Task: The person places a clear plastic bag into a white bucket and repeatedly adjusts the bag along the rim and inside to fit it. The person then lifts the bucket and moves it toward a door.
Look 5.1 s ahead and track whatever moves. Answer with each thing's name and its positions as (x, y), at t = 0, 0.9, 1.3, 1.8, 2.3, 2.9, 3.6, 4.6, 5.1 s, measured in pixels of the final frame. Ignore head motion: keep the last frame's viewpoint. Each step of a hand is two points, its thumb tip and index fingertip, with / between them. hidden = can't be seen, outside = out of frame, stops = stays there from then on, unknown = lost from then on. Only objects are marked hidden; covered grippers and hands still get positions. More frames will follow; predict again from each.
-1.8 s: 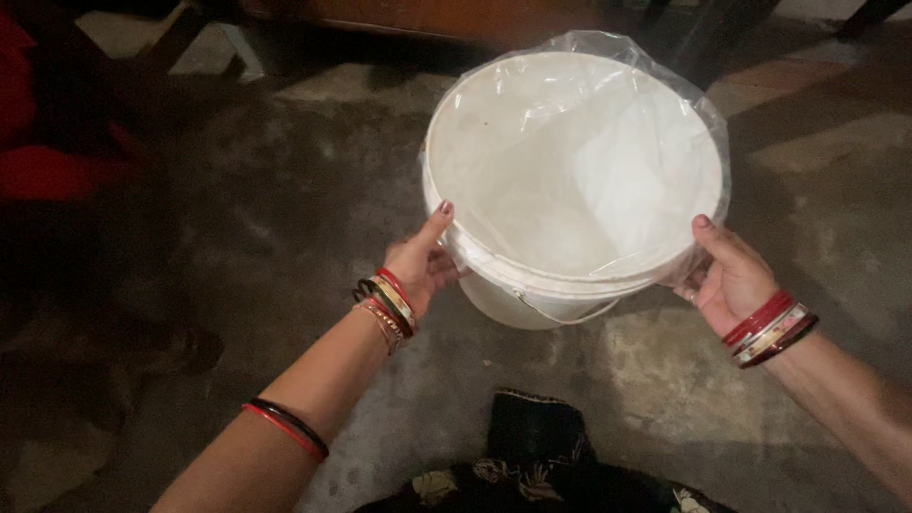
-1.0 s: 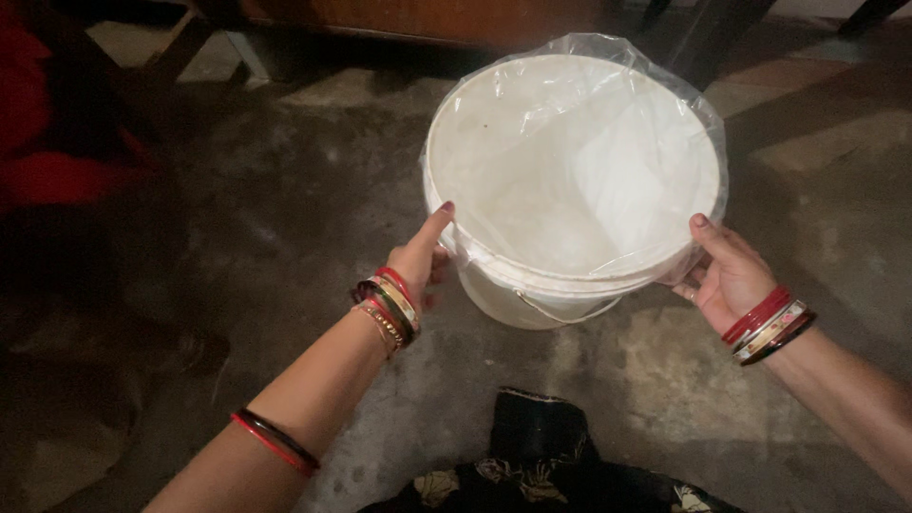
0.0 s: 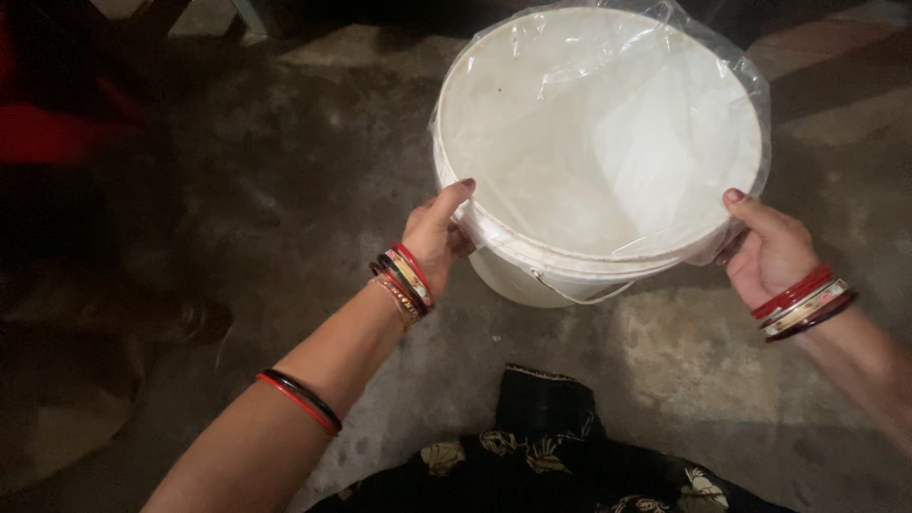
white bucket with wire handle: (596, 154) (595, 179) (598, 175) (570, 178) (568, 182) (551, 173) (547, 178) (593, 170) (589, 168)
clear plastic bag: (601, 135) (601, 162) (605, 161) (575, 166) (576, 171) (555, 161) (552, 158) (602, 156) (606, 154)
left hand: (466, 183)/(473, 195) (458, 177)/(453, 189) (445, 175)/(450, 177) (434, 202)/(416, 185) (435, 215)/(418, 191) (427, 207)/(407, 190) (432, 200)/(402, 196) (454, 176)/(423, 99) (469, 177)/(432, 96)
right hand: (734, 193)/(714, 182) (744, 188)/(720, 179) (749, 200)/(722, 183) (722, 186)/(727, 175) (619, 282)/(664, 288) (597, 321)/(591, 287) (608, 275)/(603, 267) (529, 120)/(536, 133) (539, 74)/(515, 80)

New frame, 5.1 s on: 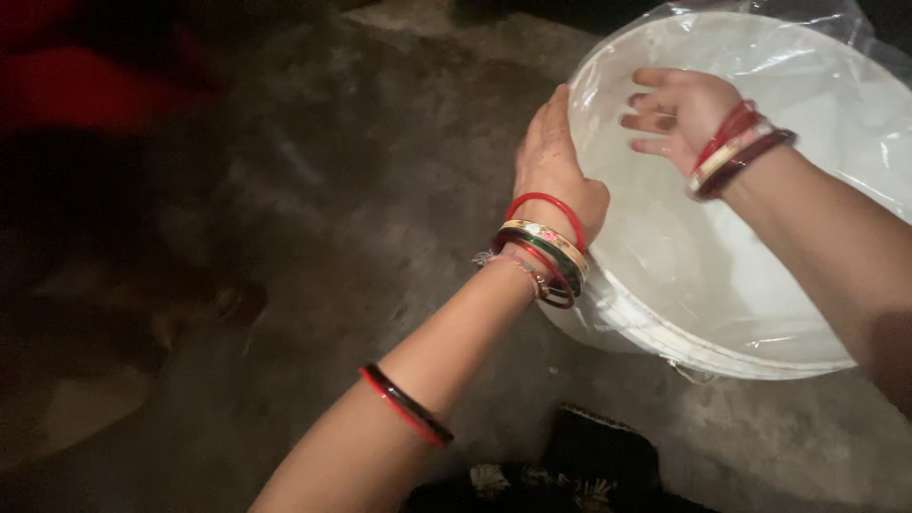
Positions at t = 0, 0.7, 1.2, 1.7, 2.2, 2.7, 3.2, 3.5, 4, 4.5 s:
white bucket with wire handle: (741, 197) (742, 185) (733, 198) (720, 202) (700, 195) (642, 203) (645, 203) (683, 193) (700, 176) (706, 181)
clear plastic bag: (747, 182) (750, 170) (750, 181) (735, 178) (712, 169) (655, 186) (657, 187) (697, 175) (715, 158) (722, 162)
left hand: (579, 183)/(557, 82) (570, 175)/(554, 81) (559, 184)/(549, 93) (546, 184)/(539, 86) (569, 156)/(521, 85) (735, 244)/(664, 173) (698, 343)/(720, 301) (595, 342)/(664, 264) (613, 295)/(667, 241) (623, 305)/(656, 263)
right hand: (668, 79)/(635, 81) (815, 205)/(787, 156) (754, 320)/(749, 314) (822, 278)/(820, 247) (861, 228)/(871, 194) (771, 269)/(802, 265) (785, 317)/(762, 244) (723, 350)/(722, 268) (739, 334)/(742, 263) (726, 351)/(743, 267)

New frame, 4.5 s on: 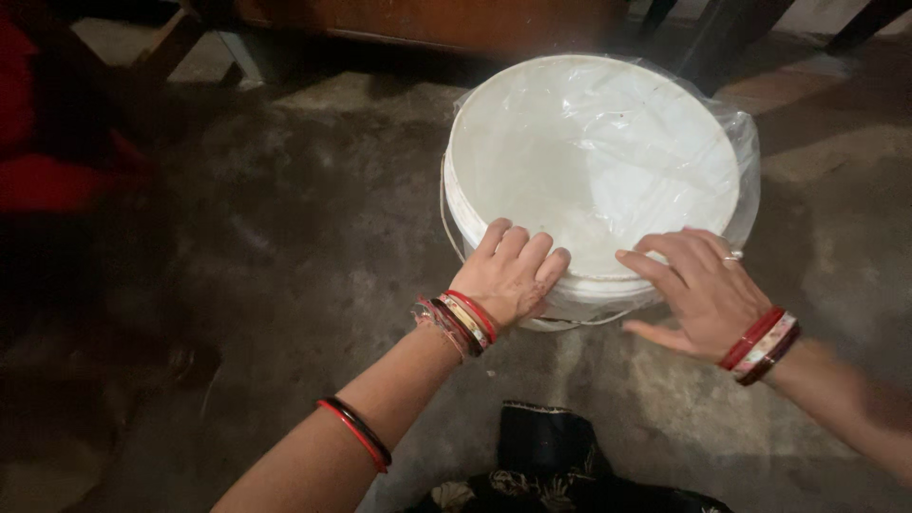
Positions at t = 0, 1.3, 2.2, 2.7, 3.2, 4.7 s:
white bucket with wire handle: (591, 190) (615, 184) (642, 185) (639, 183) (641, 184) (614, 186)
clear plastic bag: (600, 174) (621, 166) (648, 167) (646, 165) (647, 166) (624, 165)
left hand: (543, 294)/(557, 256) (550, 247)/(533, 279) (564, 237)/(555, 242) (559, 236)/(546, 234) (557, 228)/(541, 228) (594, 249)/(548, 254)
right hand: (629, 326)/(626, 254) (735, 220)/(718, 229) (755, 247)/(738, 230) (749, 243)/(737, 234) (758, 239)/(745, 237) (686, 264)/(674, 265)

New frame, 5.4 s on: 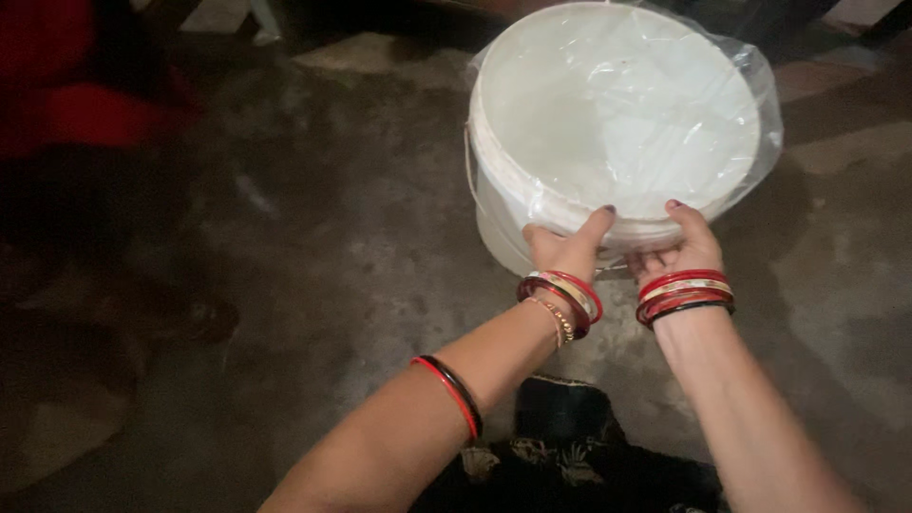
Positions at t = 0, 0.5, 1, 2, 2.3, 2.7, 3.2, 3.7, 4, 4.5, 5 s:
white bucket with wire handle: (613, 140) (627, 133) (621, 127) (619, 144) (605, 152) (607, 150) (609, 152) (586, 142) (609, 134) (600, 145) (603, 137)
clear plastic bag: (624, 118) (638, 113) (632, 106) (629, 123) (615, 128) (618, 129) (619, 132) (594, 124) (619, 121) (610, 130) (612, 126)
left hand: (610, 207)/(555, 221) (623, 210)/(568, 231) (619, 208)/(579, 206) (611, 252)/(582, 285) (632, 293)/(646, 254) (567, 235)/(620, 204) (575, 239)/(620, 209) (614, 265)/(624, 202) (599, 241)/(636, 201) (597, 234)/(624, 208) (607, 237)/(619, 219)
right hand: (676, 205)/(669, 208) (692, 205)/(686, 200) (691, 188)/(694, 204) (688, 208)/(678, 209) (683, 206)/(670, 202) (687, 213)/(674, 216) (608, 275)/(599, 262) (619, 264)/(602, 249) (624, 258)/(596, 244) (637, 260)/(633, 257) (694, 238)/(646, 232)

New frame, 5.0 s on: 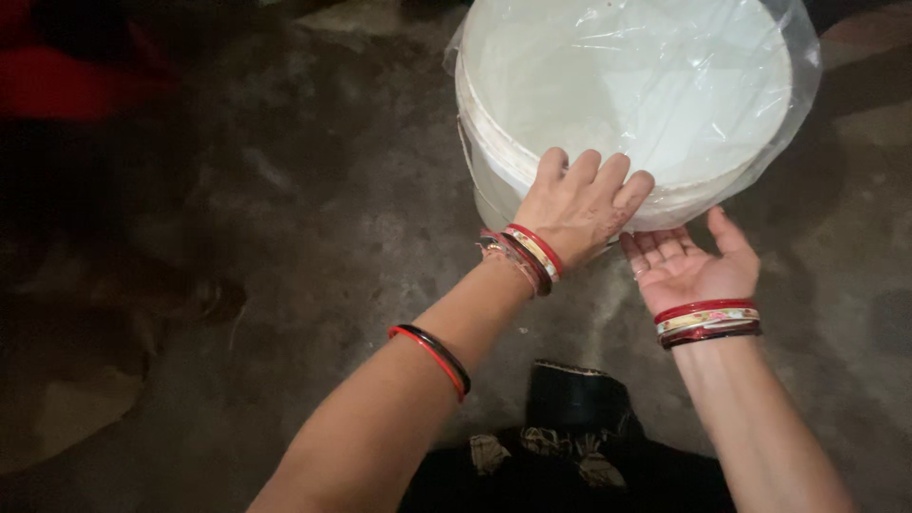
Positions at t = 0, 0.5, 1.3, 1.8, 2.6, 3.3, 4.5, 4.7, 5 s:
white bucket with wire handle: (623, 93) (640, 96) (617, 94) (627, 95) (597, 105) (619, 101) (581, 110) (606, 107) (614, 102)
clear plastic bag: (634, 80) (650, 84) (627, 81) (637, 83) (607, 86) (631, 82) (582, 91) (603, 88) (610, 82)
left hand: (618, 206)/(633, 186) (635, 208)/(639, 189) (615, 208)/(630, 184) (612, 242)/(648, 173) (601, 212)/(618, 184) (583, 203)/(614, 181) (625, 216)/(646, 191) (619, 219)/(652, 189) (602, 216)/(651, 183)
right hand: (716, 209)/(664, 200) (713, 213)/(664, 196) (649, 232)/(625, 222) (655, 224)/(632, 212) (709, 204)/(678, 200) (706, 207)/(688, 204) (717, 164)/(682, 174) (714, 180)/(679, 174) (714, 177)/(675, 173)

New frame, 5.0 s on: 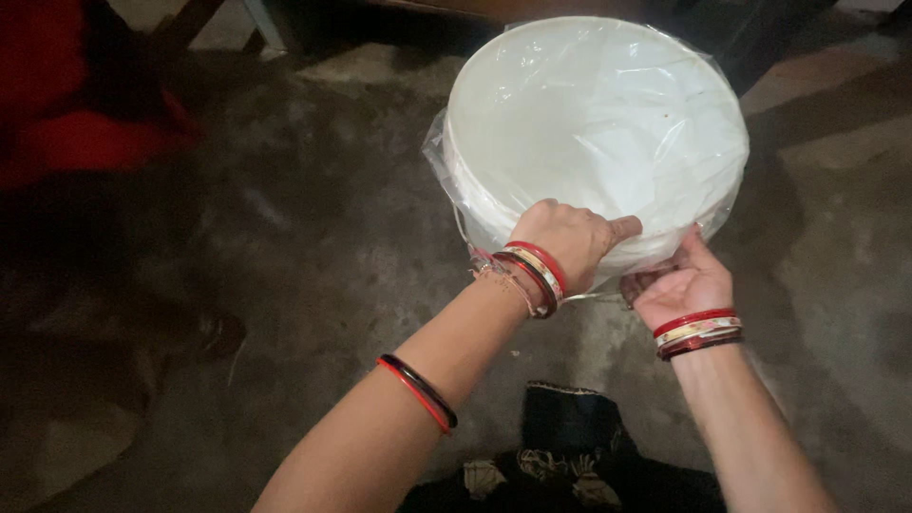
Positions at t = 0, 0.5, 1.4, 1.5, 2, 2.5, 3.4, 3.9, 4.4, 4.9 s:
white bucket with wire handle: (594, 154) (567, 169) (555, 152) (552, 151) (551, 170) (531, 163) (552, 168) (535, 163) (540, 162) (574, 169)
clear plastic bag: (590, 137) (563, 148) (550, 136) (549, 135) (550, 149) (530, 143) (552, 147) (536, 146) (539, 146) (574, 147)
left hand: (585, 259)/(630, 228) (525, 233)/(559, 217) (584, 263)/(600, 229) (585, 267)/(600, 228) (563, 282)/(584, 243) (590, 293)/(573, 211) (529, 266)/(540, 246) (567, 246)/(583, 224) (570, 249)/(596, 234) (551, 266)/(590, 246)
right hand: (691, 224)/(656, 219) (724, 204)/(700, 244) (674, 193)/(667, 194) (693, 193)/(662, 202) (665, 237)/(655, 226) (660, 205)/(630, 220) (622, 231)/(612, 233) (673, 214)/(654, 214) (660, 200)/(656, 202) (668, 223)/(666, 217)

